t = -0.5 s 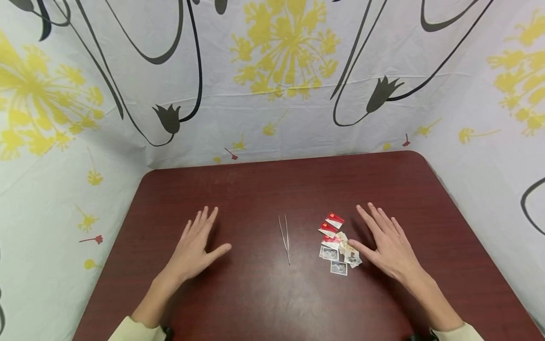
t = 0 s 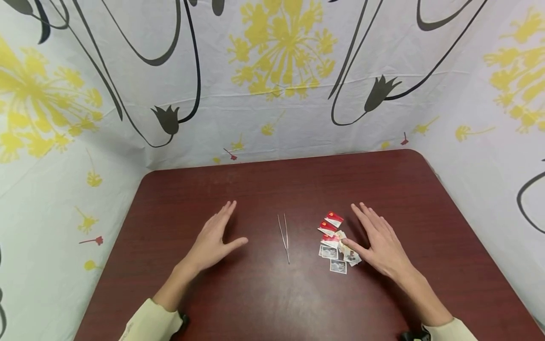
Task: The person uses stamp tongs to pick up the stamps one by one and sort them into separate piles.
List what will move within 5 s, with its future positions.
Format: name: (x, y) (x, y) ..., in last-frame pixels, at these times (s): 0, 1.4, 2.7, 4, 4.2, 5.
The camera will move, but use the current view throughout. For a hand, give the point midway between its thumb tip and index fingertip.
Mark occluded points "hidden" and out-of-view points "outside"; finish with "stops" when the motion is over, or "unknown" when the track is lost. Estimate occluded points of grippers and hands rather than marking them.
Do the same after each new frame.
metal stamp tongs: (284, 239) (284, 239) (287, 246) (296, 222) (297, 217) (298, 207)
left hand: (246, 221) (289, 238) (296, 245) (301, 225) (302, 220) (305, 203)
right hand: (353, 223) (337, 237) (333, 239) stops

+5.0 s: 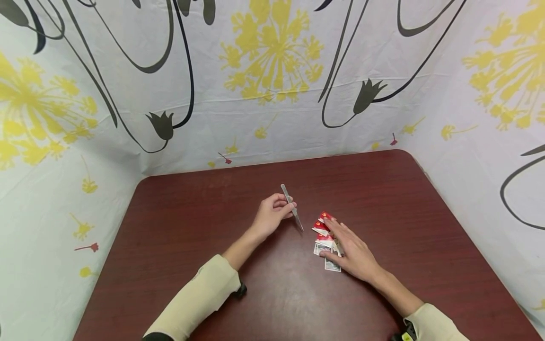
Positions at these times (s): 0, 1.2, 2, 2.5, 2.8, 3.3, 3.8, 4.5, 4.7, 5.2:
metal stamp tongs: (292, 207) (301, 205) (301, 205) (298, 206) (294, 206) (281, 199) (249, 191) (204, 192) (195, 193) (185, 195)
red and white stamp: (321, 228) (321, 228) (320, 228) (319, 228) (317, 228) (307, 217) (278, 204) (234, 200) (224, 201) (214, 202)
left hand: (299, 203) (305, 201) (305, 202) (302, 202) (299, 202) (285, 195) (253, 188) (207, 190) (199, 191) (188, 193)

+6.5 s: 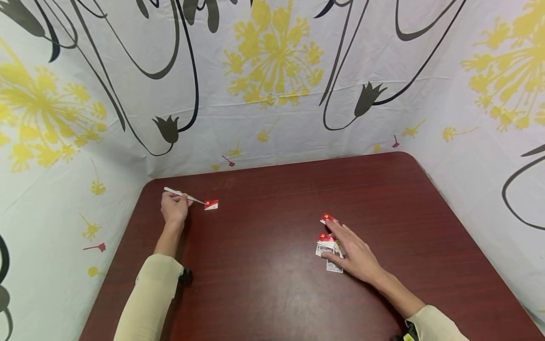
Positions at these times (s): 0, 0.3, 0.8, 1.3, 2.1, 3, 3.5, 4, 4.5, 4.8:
metal stamp tongs: (185, 196) (185, 195) (183, 191) (215, 184) (284, 195) (306, 199) stops
left hand: (186, 194) (185, 194) (185, 189) (217, 182) (287, 192) (309, 195) stops

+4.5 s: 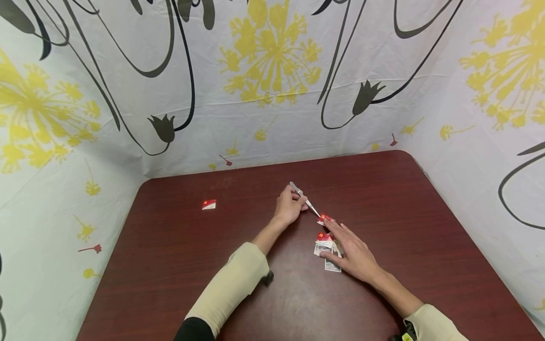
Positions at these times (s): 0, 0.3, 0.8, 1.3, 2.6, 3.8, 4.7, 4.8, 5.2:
metal stamp tongs: (306, 200) (305, 200) (302, 200) (289, 196) (206, 189) (191, 192) stops
red and white stamp: (324, 219) (324, 220) (321, 222) (309, 217) (230, 204) (214, 209) stops
left hand: (309, 196) (309, 197) (306, 196) (293, 192) (209, 186) (194, 190) stops

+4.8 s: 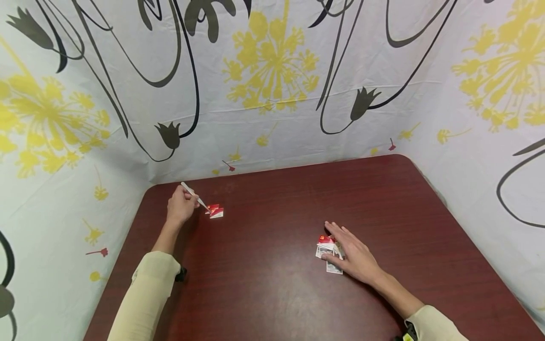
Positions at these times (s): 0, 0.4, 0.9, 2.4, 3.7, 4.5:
metal stamp tongs: (196, 196) (195, 196) (193, 195) (272, 201) (309, 214) (312, 218)
left hand: (199, 194) (198, 194) (196, 193) (276, 196) (313, 208) (317, 213)

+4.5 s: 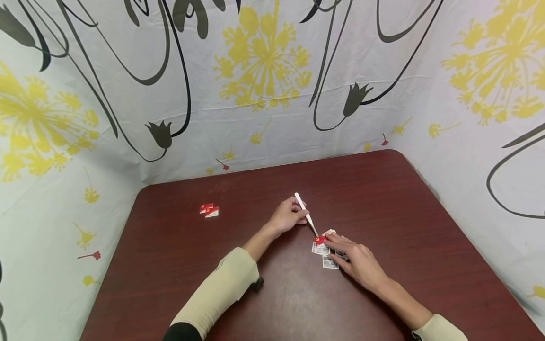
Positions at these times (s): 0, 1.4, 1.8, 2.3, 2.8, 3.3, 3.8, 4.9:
metal stamp tongs: (307, 215) (302, 210) (294, 206) (261, 195) (223, 194) (199, 202) (190, 206) (189, 207)
red and white stamp: (320, 241) (318, 237) (313, 230) (285, 215) (250, 207) (227, 211) (218, 212) (217, 216)
left hand: (312, 210) (307, 206) (298, 201) (265, 191) (227, 191) (203, 200) (192, 203) (191, 205)

